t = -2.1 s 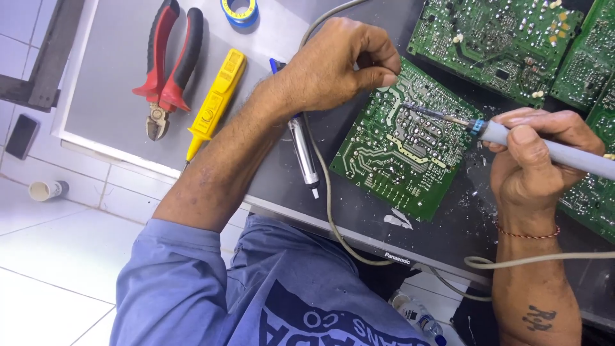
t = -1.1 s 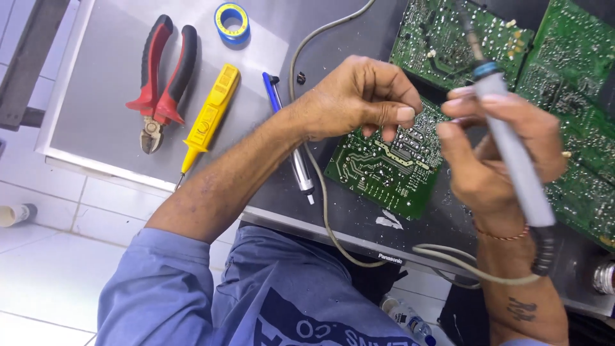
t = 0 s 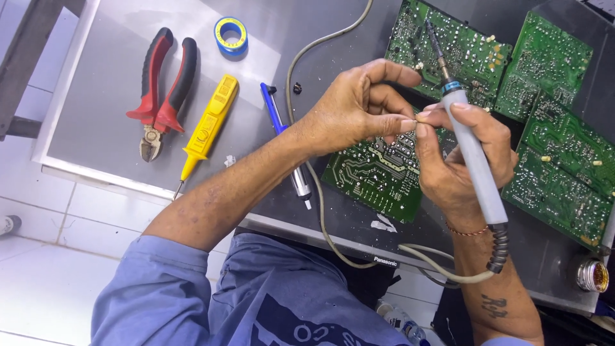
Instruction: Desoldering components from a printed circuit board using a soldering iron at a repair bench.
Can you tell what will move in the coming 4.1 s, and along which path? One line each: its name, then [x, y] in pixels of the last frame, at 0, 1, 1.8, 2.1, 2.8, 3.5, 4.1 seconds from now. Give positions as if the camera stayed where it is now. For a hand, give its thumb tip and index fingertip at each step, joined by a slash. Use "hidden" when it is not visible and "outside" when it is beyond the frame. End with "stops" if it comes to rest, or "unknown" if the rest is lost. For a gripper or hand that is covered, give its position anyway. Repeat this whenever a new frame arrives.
grey-handled soldering iron: [463, 123] [450, 125] [505, 126] [493, 146] [490, 143] stops
left hand: [413, 127]/[416, 86] [412, 121]/[407, 128] [367, 104]/[367, 112] [366, 112]/[362, 114] [363, 98]/[366, 101] [384, 99]/[379, 103] [388, 98]/[373, 107]
right hand: [422, 123]/[458, 113] [413, 119]/[441, 112] [535, 135]/[507, 108] [508, 142]/[498, 139] [497, 140]/[498, 135] [500, 137]/[502, 135] [493, 136]/[494, 134]

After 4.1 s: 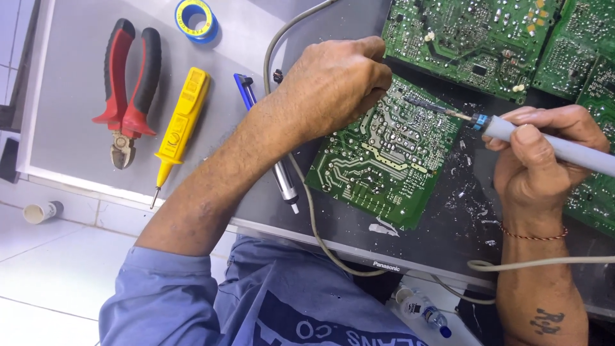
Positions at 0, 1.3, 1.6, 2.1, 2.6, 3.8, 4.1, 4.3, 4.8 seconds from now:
grey-handled soldering iron: [514, 134] [490, 129] stops
left hand: [384, 85]/[366, 96] [374, 75]/[365, 73] stops
right hand: [521, 128]/[525, 124] [490, 124]/[500, 118] [489, 124]/[497, 118] stops

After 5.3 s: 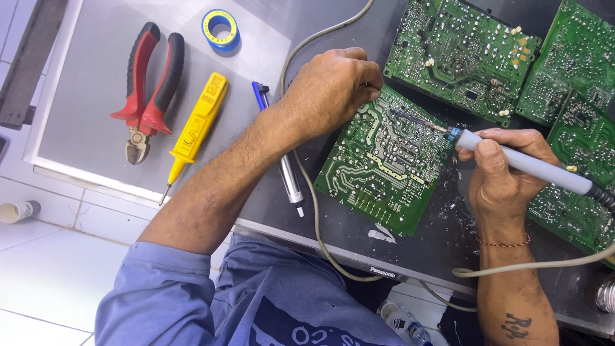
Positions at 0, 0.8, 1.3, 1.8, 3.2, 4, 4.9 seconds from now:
grey-handled soldering iron: [486, 148] [485, 150] [494, 148] [487, 148] [495, 152] [491, 153] [498, 155]
left hand: [377, 91]/[374, 92] [386, 97]/[378, 95] [382, 85]/[376, 82] [379, 87]/[376, 85] [389, 97]/[376, 90] [395, 78]/[375, 78] [400, 98]/[377, 93]
right hand: [484, 142]/[487, 138] [483, 144]/[487, 139] [492, 138]/[494, 138] [482, 141]/[485, 136] [497, 145]/[497, 141] stops

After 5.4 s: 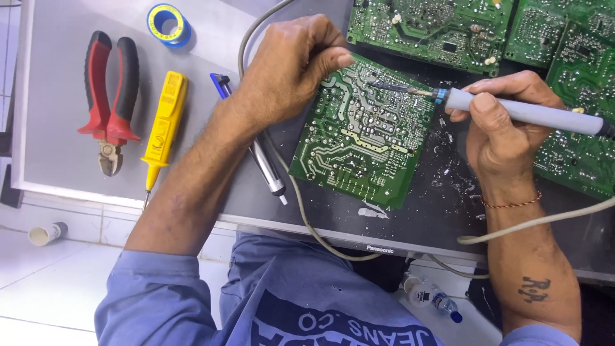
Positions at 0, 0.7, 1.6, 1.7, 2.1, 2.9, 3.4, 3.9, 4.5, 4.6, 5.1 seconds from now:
grey-handled soldering iron: [480, 104] [481, 107] [497, 120] [498, 121] [497, 121] [497, 121] [497, 121] [498, 121] stops
right hand: [478, 95]/[479, 91] [481, 96]/[483, 94] [496, 108]/[502, 108] [495, 109]/[501, 109] [497, 110]/[503, 108] [495, 109]/[501, 110] [494, 109]/[500, 109] [497, 109]/[502, 108] stops

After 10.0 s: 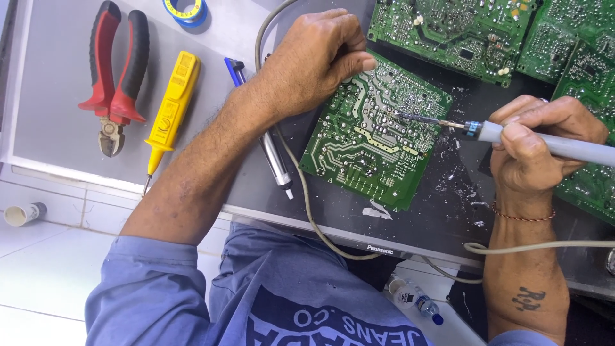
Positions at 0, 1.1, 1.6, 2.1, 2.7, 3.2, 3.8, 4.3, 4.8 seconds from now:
grey-handled soldering iron: [509, 136] [511, 133] [438, 120] [515, 128] [509, 134] [516, 133] [512, 138] [511, 140] [509, 143]
left hand: [380, 64]/[348, 58] [379, 63]/[347, 59] [270, 72]/[240, 69] [388, 75]/[380, 72] [376, 78]/[368, 75] [372, 90]/[377, 77] [381, 96]/[373, 79] [381, 89]/[374, 81] [380, 91]/[381, 79]
right hand: [510, 122]/[515, 123] [513, 120]/[518, 122] [431, 117]/[438, 112] [507, 128]/[512, 120] [507, 123]/[508, 121] [514, 124]/[516, 121] [509, 128]/[515, 126] [511, 129]/[518, 129] [506, 132]/[515, 132]

